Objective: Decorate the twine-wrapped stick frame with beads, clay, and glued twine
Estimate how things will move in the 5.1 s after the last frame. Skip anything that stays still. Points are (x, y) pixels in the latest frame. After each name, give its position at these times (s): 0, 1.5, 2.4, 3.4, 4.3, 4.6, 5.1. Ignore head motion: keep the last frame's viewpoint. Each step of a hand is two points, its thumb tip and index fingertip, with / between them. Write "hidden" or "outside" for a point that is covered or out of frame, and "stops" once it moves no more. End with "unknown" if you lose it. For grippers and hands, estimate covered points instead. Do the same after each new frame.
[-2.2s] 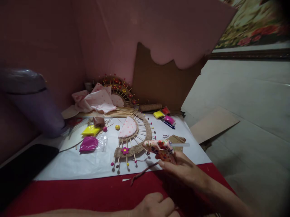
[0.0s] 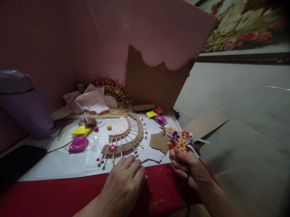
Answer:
floral-patterned hot glue gun: (180, 140) (173, 145) (135, 147) (135, 147) (137, 145) (139, 144) (140, 143)
left hand: (145, 172)/(144, 175) (151, 178)/(149, 188) (110, 176)/(117, 168) stops
right hand: (173, 149)/(168, 146) (170, 152)/(172, 168) (130, 154)/(135, 160) (130, 154)/(136, 160) (132, 152)/(137, 158) (134, 150)/(140, 155) (136, 149)/(141, 155)

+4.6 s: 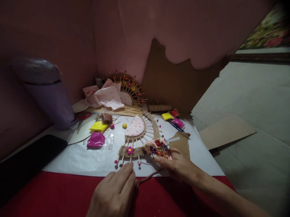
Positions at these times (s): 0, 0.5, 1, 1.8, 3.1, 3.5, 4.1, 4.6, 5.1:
floral-patterned hot glue gun: (159, 149) (160, 149) (161, 147) (159, 148) (166, 148) (166, 147) (166, 145) (167, 146) (171, 149)
right hand: (155, 156)/(160, 162) (156, 156)/(159, 162) (157, 154)/(160, 160) (155, 155)/(158, 159) (160, 155)/(163, 159) (159, 153)/(163, 158) (160, 151)/(162, 155) (162, 152)/(165, 156) (165, 156)/(173, 162)

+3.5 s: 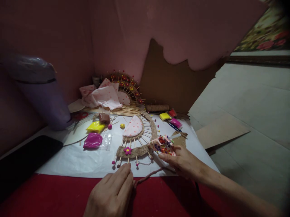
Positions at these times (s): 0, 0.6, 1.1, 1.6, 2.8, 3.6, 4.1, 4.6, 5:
floral-patterned hot glue gun: (164, 146) (163, 145) (165, 146) (168, 149) (167, 140) (167, 138) (169, 140) (167, 138) (168, 138)
right hand: (157, 153)/(161, 158) (158, 151)/(160, 155) (160, 152)/(163, 156) (163, 156)/(171, 162) (161, 145)/(170, 150) (162, 142)/(171, 148) (164, 145)/(170, 150) (161, 143)/(170, 149) (162, 142)/(171, 148)

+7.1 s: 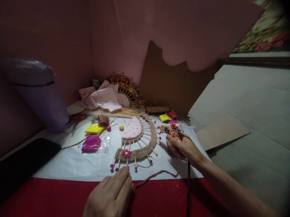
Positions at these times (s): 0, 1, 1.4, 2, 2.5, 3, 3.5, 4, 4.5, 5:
floral-patterned hot glue gun: (173, 131) (192, 149) (190, 149) (188, 152) (191, 157) stops
long brown clay strand: (155, 175) (155, 175) (155, 175) (155, 175) (156, 174) (158, 172) (148, 181) (157, 173) (160, 179) (160, 178)
left hand: (126, 187)/(133, 178) (129, 189)/(133, 178) (128, 188)/(132, 178) (128, 186)/(133, 179) (134, 191)/(137, 192) (139, 186)/(136, 191) (144, 194)/(144, 195) (124, 213)/(129, 207) (128, 212)/(133, 207) (127, 209)/(132, 195)
right hand: (167, 134)/(177, 149) (193, 156)/(187, 153) (192, 155)/(189, 146) (185, 158)/(184, 154) (182, 175)/(178, 175) (180, 177)/(177, 175) (160, 194)/(151, 184) outside/(141, 189) outside/(142, 192) outside/(154, 182)

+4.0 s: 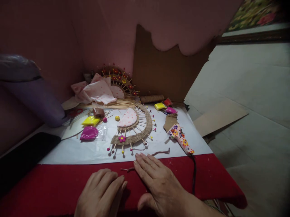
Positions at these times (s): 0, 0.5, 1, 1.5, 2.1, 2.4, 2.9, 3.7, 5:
left hand: (120, 186)/(124, 182) (123, 185)/(128, 181) (124, 183)/(128, 173) (121, 187)/(125, 181) (129, 192)/(133, 184) (122, 184)/(125, 175) (116, 180)/(118, 172) (113, 180)/(118, 173) (113, 180)/(117, 172)
right hand: (139, 214)/(136, 168) outside/(137, 170) (154, 192)/(146, 161) (143, 203)/(140, 163) (148, 194)/(143, 159) (141, 210)/(138, 166) outside/(137, 171) (151, 180)/(143, 154) outside/(127, 167)

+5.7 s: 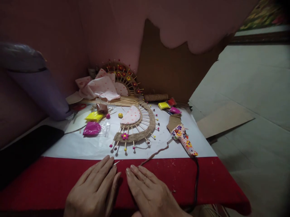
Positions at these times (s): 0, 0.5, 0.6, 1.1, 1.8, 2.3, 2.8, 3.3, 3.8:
right hand: outside/(126, 174) (120, 207)/(124, 171) (119, 214)/(124, 171) (129, 209)/(130, 170) (126, 212)/(130, 167) (143, 185)/(139, 160) (144, 190)/(140, 162) (167, 171)/(159, 152) (163, 170)/(155, 153)

